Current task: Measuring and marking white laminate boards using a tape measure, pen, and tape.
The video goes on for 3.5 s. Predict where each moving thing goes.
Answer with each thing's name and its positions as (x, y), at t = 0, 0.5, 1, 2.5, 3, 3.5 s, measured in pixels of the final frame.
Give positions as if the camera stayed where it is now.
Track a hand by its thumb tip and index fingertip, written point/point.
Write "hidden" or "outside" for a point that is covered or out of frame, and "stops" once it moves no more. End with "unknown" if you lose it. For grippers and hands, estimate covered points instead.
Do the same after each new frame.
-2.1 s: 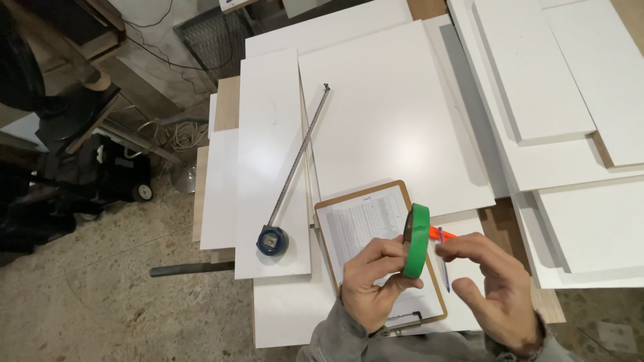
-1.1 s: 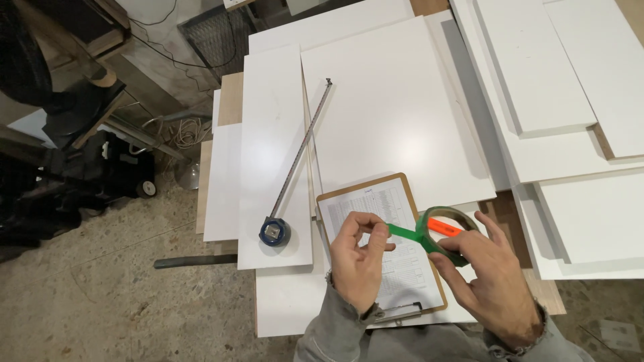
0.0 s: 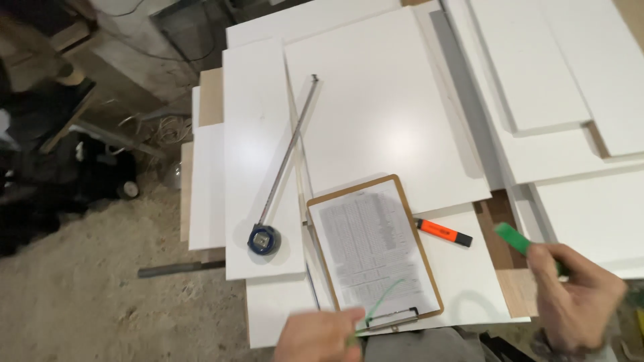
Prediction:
green tape roll: (538, 253) (563, 235) stops
green tape strip: (382, 299) (391, 251) (244, 315) (325, 252) (280, 244) (276, 229)
blue ballpoint pen: (313, 289) (313, 289) (313, 289) hidden (395, 219) (558, 159)
clipboard with printed sheet: (373, 253) (373, 253) (373, 253) hidden (576, 145) (576, 145)
orange highlighter: (443, 232) (443, 232) (443, 232) (443, 232) (456, 241) (574, 172)
left hand: (359, 294)/(345, 295) (364, 253)/(365, 252) (223, 329)/(226, 325) (300, 261)/(301, 255) (261, 264)/(261, 250) (253, 248)/(254, 233)
right hand: (535, 241)/(530, 238) (458, 261)/(457, 240) (272, 313)/(284, 299) unknown

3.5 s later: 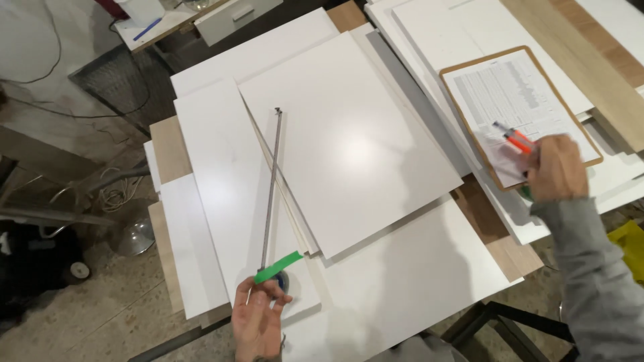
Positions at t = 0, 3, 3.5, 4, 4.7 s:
green tape strip: (278, 266) hidden hidden (307, 220) (326, 140)
blue ballpoint pen: (511, 135) (356, 75) (199, 158) (341, 145) (366, 117)
right hand: (530, 163)/(537, 169) (351, 72)/(357, 81) (208, 145)/(222, 147) (328, 143)/(317, 158) (348, 139)/(362, 133)

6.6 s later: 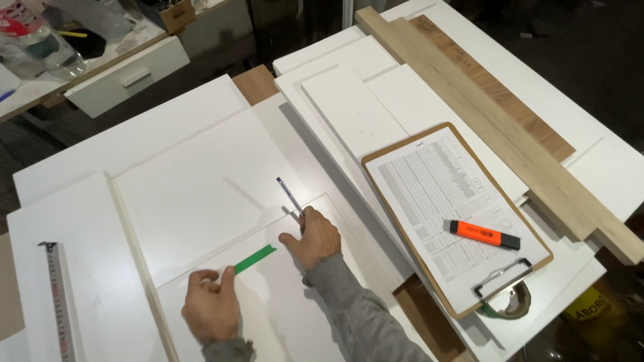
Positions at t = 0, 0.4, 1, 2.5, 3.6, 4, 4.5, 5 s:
green tape strip: (254, 258) (239, 269) stops
blue ballpoint pen: (291, 198) (307, 208) (309, 215) (301, 213) (301, 213) (309, 219) (268, 277) (246, 279)
left hand: (234, 269)/(219, 281) (207, 291)/(188, 297) (200, 301)/(180, 295) (181, 293)/(177, 280) (173, 296)/(183, 283) (186, 293)/(193, 273) (185, 274)/(185, 260) (177, 279)/(177, 264)
right hand: (280, 237)/(303, 224) (300, 213)/(301, 232) (300, 213)/(291, 236) (286, 221)/(288, 236) (288, 222)/(288, 236) (288, 222)/(289, 229) (237, 278)/(236, 274) (217, 283)/(218, 276)

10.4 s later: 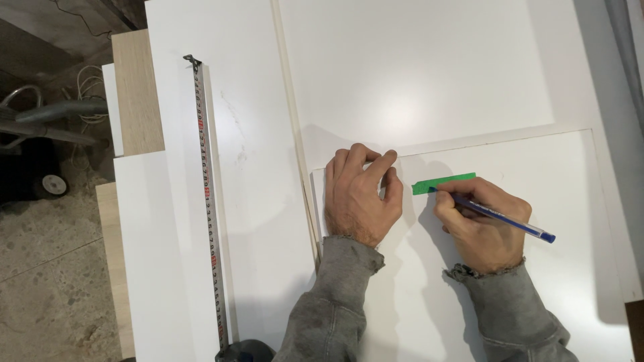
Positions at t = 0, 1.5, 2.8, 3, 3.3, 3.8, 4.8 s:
blue ballpoint pen: (493, 214) (504, 215) (512, 213) (519, 218) (520, 224) (503, 236) (502, 233)
right hand: (442, 193)/(444, 188) (452, 191)/(453, 187) (460, 190)/(460, 188) (465, 191)/(464, 188) (468, 198)/(469, 190) (454, 209)/(460, 199) (459, 212)/(468, 206)

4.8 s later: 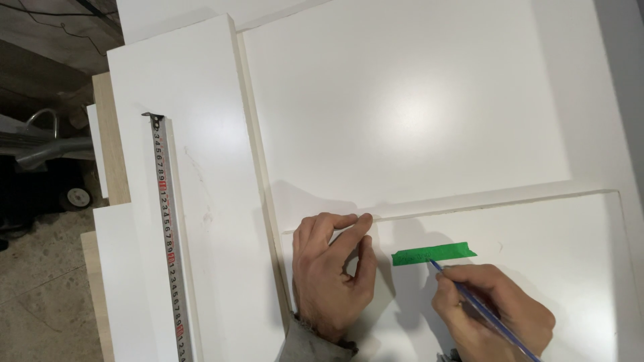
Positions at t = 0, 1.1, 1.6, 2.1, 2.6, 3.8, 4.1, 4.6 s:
blue ballpoint pen: (486, 313) (510, 291) (502, 294) (516, 300) (521, 293) (525, 303) (523, 303) outside
left hand: (364, 242)/(367, 218) (290, 193)/(290, 185) unknown
right hand: (440, 281)/(450, 275) (487, 265)/(490, 264) (468, 270)/(474, 271) (486, 276)/(487, 266) (462, 266)/(466, 255) (459, 268)/(463, 260) (459, 269)/(465, 261) (502, 328)/(504, 319)

